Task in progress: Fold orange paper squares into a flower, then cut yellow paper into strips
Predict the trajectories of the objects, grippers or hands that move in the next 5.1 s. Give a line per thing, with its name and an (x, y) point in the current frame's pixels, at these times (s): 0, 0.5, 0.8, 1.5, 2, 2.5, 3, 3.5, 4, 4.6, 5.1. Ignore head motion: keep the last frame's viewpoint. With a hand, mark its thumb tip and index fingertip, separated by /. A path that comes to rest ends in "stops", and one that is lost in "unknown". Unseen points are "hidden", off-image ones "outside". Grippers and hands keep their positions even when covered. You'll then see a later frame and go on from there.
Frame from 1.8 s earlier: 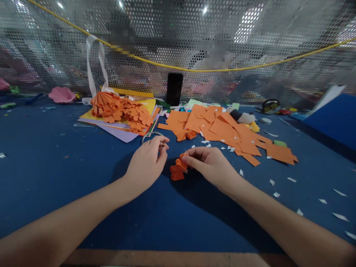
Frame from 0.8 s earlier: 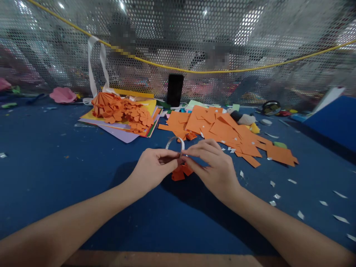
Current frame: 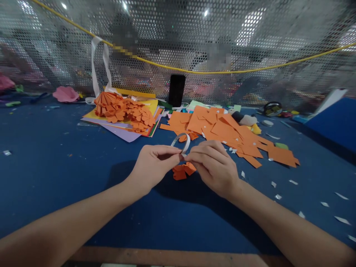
thin white tape roll: (180, 145) (162, 140) (159, 142) stops
folded orange paper petal: (190, 169) (190, 169) (191, 171) (182, 155) (185, 156) (185, 161) (185, 156) (184, 158) stops
left hand: (183, 157)/(184, 154) (164, 146)/(168, 145) (161, 149)/(168, 144) (181, 155)/(181, 158) (184, 157)/(185, 161) (184, 160)/(188, 167) (185, 157)/(184, 161) (182, 161)/(183, 164) (177, 163)/(181, 166) stops
right hand: (192, 158)/(182, 159) (195, 162)/(185, 163) (194, 168)/(182, 162) (195, 148)/(198, 143) (189, 151)/(188, 154) (184, 156)/(186, 157) (190, 151)/(199, 140) (188, 159)/(185, 160) (188, 161)/(184, 163) stops

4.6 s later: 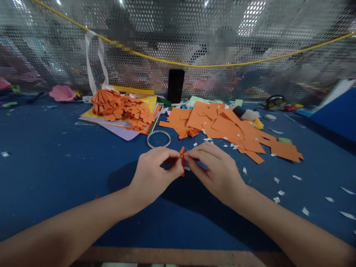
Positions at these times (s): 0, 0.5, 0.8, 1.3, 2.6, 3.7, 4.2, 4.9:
thin white tape roll: (159, 139) (159, 139) (159, 139) (159, 139) (159, 139) (161, 139) (174, 145) (175, 146)
folded orange paper petal: (182, 155) (183, 157) (184, 156) (184, 155) (183, 160) (190, 167) stops
left hand: (178, 159)/(180, 163) (178, 161)/(181, 165) (179, 160)/(181, 165) (179, 158)/(182, 161) (182, 154)/(182, 157) (162, 150)/(164, 148) (179, 158)/(184, 155) (177, 156)/(183, 167)
right hand: (189, 158)/(183, 160) (188, 159)/(184, 161) (190, 157)/(186, 161) (193, 152)/(189, 158) (185, 155)/(186, 161) (194, 152)/(187, 152) (187, 153)/(178, 149) (187, 154)/(182, 153)

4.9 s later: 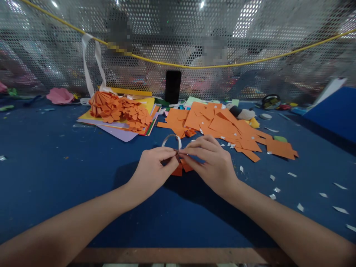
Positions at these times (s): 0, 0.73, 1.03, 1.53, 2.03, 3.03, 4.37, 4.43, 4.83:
thin white tape roll: (171, 146) (153, 139) stops
folded orange paper petal: (181, 133) (181, 133) (179, 136) (171, 147) (176, 150) (179, 155) (179, 154) (179, 154) (177, 158)
left hand: (174, 156)/(180, 166) (164, 144)/(168, 137) (172, 155)/(176, 152) (168, 139)/(172, 143) (176, 154)/(176, 140) (181, 156)/(178, 140) (179, 159)/(179, 160) (178, 159)/(179, 160) (173, 163)/(178, 163)
right hand: (183, 153)/(179, 153) (196, 133)/(196, 127) (189, 136)/(192, 131) (188, 165)/(176, 165) (189, 152)/(183, 149) (179, 151)/(184, 153) (184, 155)/(182, 156) (183, 155)/(181, 156) (182, 158)/(182, 159)

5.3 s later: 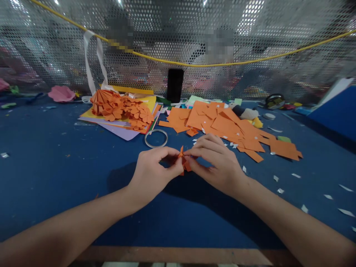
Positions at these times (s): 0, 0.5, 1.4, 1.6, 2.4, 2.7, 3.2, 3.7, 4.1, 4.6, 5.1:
thin white tape roll: (156, 139) (156, 139) (156, 139) (156, 139) (156, 139) (156, 139) (157, 139) (165, 134) (176, 139) (173, 141) (176, 145)
folded orange paper petal: (182, 156) (182, 152) (186, 159) (186, 158) (185, 161) (187, 161) (197, 142) (186, 157) stops
left hand: (178, 160)/(181, 161) (179, 154)/(179, 157) (184, 160)/(187, 162) (183, 155)/(184, 160) (181, 157)/(182, 161) (181, 155)/(183, 159) (160, 147)/(160, 149) (167, 141)/(169, 138) (178, 156)/(187, 149) (181, 156)/(187, 154) (180, 158)/(185, 162)
right hand: (187, 157)/(185, 158) (201, 138)/(197, 136) (185, 154)/(186, 160) (185, 153)/(187, 158) (183, 161)/(182, 162) (184, 160)/(185, 162) (196, 141)/(194, 142) (188, 151)/(182, 148) (191, 148)/(186, 132) (192, 150)/(187, 151) (191, 153)/(187, 151)

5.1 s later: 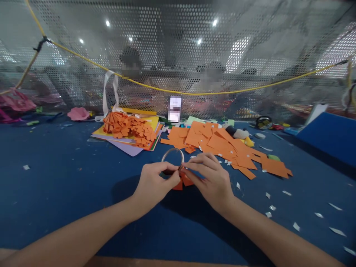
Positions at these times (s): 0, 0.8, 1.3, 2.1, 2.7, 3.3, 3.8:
thin white tape roll: (173, 161) (157, 149) stops
folded orange paper petal: (190, 150) (190, 150) (190, 150) (173, 160) (179, 168) (174, 163) (179, 167)
left hand: (176, 172)/(181, 175) (161, 152)/(163, 152) (167, 162)/(173, 157) (172, 162)/(174, 164) (177, 171)/(178, 172) (174, 164)/(173, 168) (180, 167)/(178, 170)
right hand: (185, 168)/(182, 166) (200, 160)/(194, 160) (197, 149)/(200, 140) (188, 171)/(178, 162) (187, 165)/(186, 152) (183, 162)/(185, 166) (181, 165)/(184, 168)

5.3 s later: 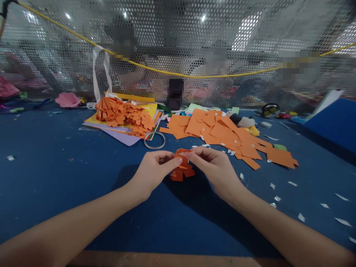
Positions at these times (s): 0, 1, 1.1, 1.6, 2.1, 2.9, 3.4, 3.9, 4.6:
thin white tape roll: (155, 140) (155, 140) (155, 140) (155, 140) (155, 140) (155, 140) (155, 140) (155, 141) (167, 143)
folded orange paper petal: (183, 156) (180, 161) (181, 161) (180, 162) (182, 160) (183, 162) (180, 162) (194, 149) (189, 150)
left hand: (183, 159)/(181, 162) (177, 165)/(179, 168) (176, 166)/(179, 168) (175, 169)/(178, 170) (177, 165)/(179, 168) (181, 163)/(181, 166) (181, 164)/(181, 169) (158, 150)/(162, 144) (170, 151)/(172, 148)
right hand: (187, 152)/(188, 160) (185, 162)/(181, 164) (184, 162)/(181, 164) (185, 164)/(183, 167) (187, 164)/(182, 165) (186, 155)/(184, 163) (181, 161)/(181, 165) (191, 146)/(191, 150) (192, 148)/(189, 142)

